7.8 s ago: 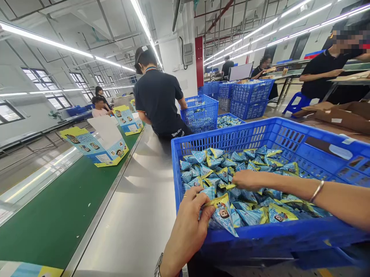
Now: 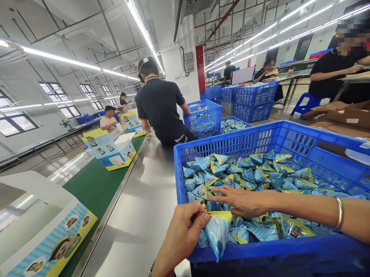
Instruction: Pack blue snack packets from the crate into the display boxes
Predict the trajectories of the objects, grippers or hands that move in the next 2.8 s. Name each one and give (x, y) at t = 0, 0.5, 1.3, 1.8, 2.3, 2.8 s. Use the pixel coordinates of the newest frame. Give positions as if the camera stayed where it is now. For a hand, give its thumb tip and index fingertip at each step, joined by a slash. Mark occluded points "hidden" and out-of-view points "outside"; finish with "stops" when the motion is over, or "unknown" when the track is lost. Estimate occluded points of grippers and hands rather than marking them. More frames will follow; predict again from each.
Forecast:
blue and yellow snack packet: (217, 231) (217, 226) (218, 224) (218, 224) (220, 239) (211, 214)
blue and yellow snack packet: hidden hidden hidden (228, 194) (224, 195) (226, 201)
right hand: (234, 212)/(208, 199) (232, 217)/(226, 216) (223, 188)/(215, 186) (223, 186)/(241, 184) (221, 188)/(239, 188) (220, 193)/(239, 192)

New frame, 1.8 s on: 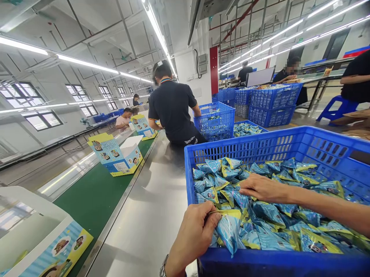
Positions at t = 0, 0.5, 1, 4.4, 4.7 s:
blue and yellow snack packet: (229, 229) (231, 243) (222, 218) hidden hidden
blue and yellow snack packet: (240, 200) (236, 201) (238, 207) hidden hidden
left hand: (218, 215)/(213, 227) (218, 213)/(216, 230) (214, 211)/(211, 225) (112, 154)/(106, 151) (180, 181)/(179, 177)
right hand: (235, 192)/(255, 192) (233, 193)/(253, 195) (232, 198)/(253, 199) unknown

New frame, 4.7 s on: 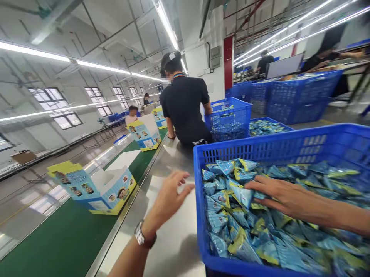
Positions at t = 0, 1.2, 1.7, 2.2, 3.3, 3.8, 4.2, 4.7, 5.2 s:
blue and yellow snack packet: hidden (207, 251) (228, 231) (231, 227) (251, 251) (252, 251) (253, 252) (255, 253) (255, 255)
blue and yellow snack packet: hidden (258, 199) (260, 202) (262, 209) hidden hidden hidden hidden hidden
blue and yellow snack packet: hidden hidden hidden hidden hidden hidden (252, 196) (254, 196) (260, 188)
left hand: (190, 181)/(189, 178) (192, 210)/(190, 229) (214, 208)/(207, 225) (225, 220)/(218, 236) (231, 225)/(233, 242) (234, 224)/(234, 241) (234, 225)/(236, 243) stops

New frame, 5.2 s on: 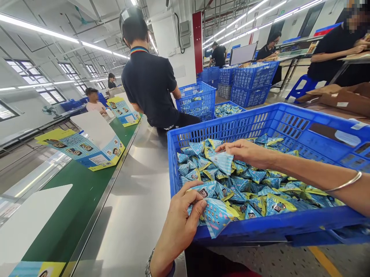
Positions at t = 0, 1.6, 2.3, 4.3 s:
blue and yellow snack packet: (223, 162) (227, 170) hidden hidden
left hand: (204, 198)/(205, 212) (204, 198)/(205, 212) (204, 198)/(205, 211) (145, 165)/(144, 158)
right hand: (221, 152)/(228, 158) (221, 177)/(227, 175) (229, 199)/(221, 198) unknown

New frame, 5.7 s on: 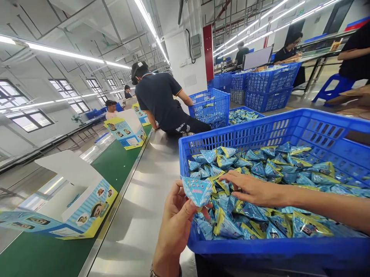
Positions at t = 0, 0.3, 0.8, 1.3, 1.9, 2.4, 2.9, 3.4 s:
blue and yellow snack packet: (197, 190) (193, 193) (202, 199) (220, 215) (229, 219) (206, 193) stops
blue and yellow snack packet: hidden hidden hidden hidden hidden (244, 176) (245, 188) hidden
left hand: (198, 195)/(195, 188) (196, 199)/(194, 186) (206, 211)/(201, 195) (229, 221)/(217, 208) (237, 226)/(223, 215) (218, 203)/(208, 195) (211, 197)/(203, 189) (213, 198)/(204, 189)
right hand: (230, 193)/(217, 182) (238, 212)/(222, 208) (229, 173)/(237, 177) (227, 179)/(235, 184) (242, 205)/(244, 198) (233, 170)/(243, 180) (231, 185)/(240, 187) (237, 232)/(229, 223)

